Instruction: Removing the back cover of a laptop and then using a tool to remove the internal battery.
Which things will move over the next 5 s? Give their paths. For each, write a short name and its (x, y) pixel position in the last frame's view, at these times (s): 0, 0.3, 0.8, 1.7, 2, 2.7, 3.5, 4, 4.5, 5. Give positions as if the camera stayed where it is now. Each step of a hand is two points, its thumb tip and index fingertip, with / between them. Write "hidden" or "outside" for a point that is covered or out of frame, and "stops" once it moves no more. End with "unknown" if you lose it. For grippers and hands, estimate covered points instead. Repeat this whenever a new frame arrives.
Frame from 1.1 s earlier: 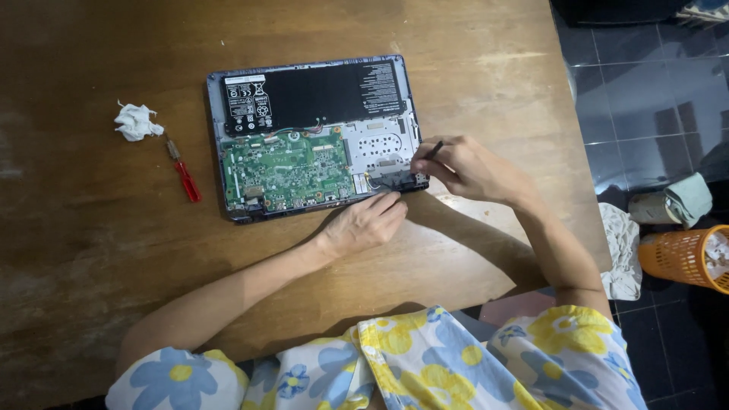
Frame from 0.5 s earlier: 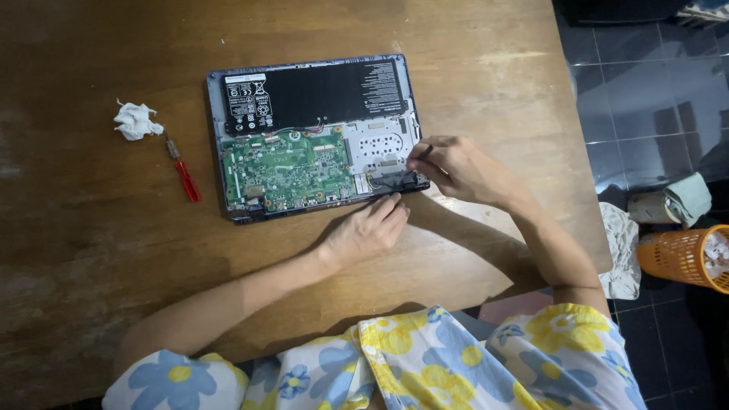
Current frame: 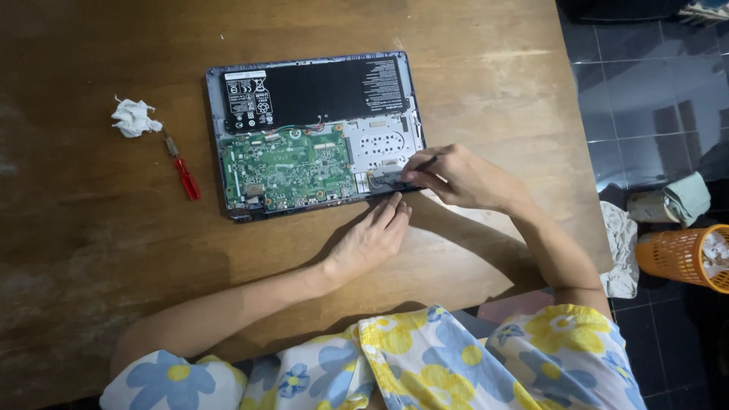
thin black brush tool: (420, 167) (424, 169) (409, 187) (409, 154) (414, 152) (426, 147) (423, 137) (424, 139) (396, 134) (386, 124)
left hand: (401, 224)/(406, 208) (399, 226)/(407, 208) (399, 228)/(407, 211) (396, 225)/(406, 208) (397, 225)/(406, 209) (397, 225)/(406, 209) (397, 225)/(404, 212) (390, 214)/(403, 200) (384, 214)/(400, 194) (384, 213)/(398, 195)
right hand: (405, 174)/(413, 180) (403, 181)/(403, 182) (397, 195)/(393, 192) (398, 164)/(404, 168) (404, 160)/(409, 165) (416, 152)/(421, 158) (413, 146)/(411, 148) (407, 146)/(405, 150) (385, 137)/(384, 151) (371, 131)/(371, 145)

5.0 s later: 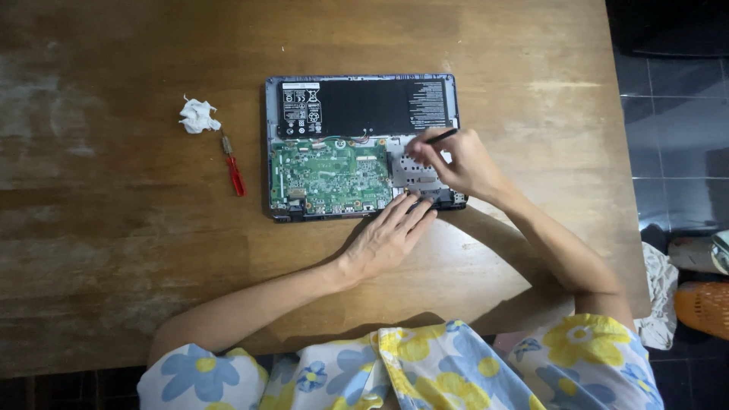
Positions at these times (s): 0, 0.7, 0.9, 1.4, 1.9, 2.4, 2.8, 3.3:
thin black brush tool: (429, 142) (408, 135) (384, 139) (335, 138) (280, 130) (270, 148) (266, 142) (270, 151)
left hand: (416, 228)/(432, 212) (418, 227)/(433, 211) (418, 227)/(433, 211) (418, 229)/(432, 213) (416, 230)/(432, 213) (415, 230)/(428, 217) (417, 232)/(428, 218) (365, 239)/(366, 240)
right hand: (414, 148)/(412, 161) (395, 137)/(393, 143) (374, 138)/(374, 151) (323, 142)/(329, 156) (270, 137)/(273, 145) (262, 156)/(265, 164) (261, 157)/(264, 160) (262, 156)/(271, 162)

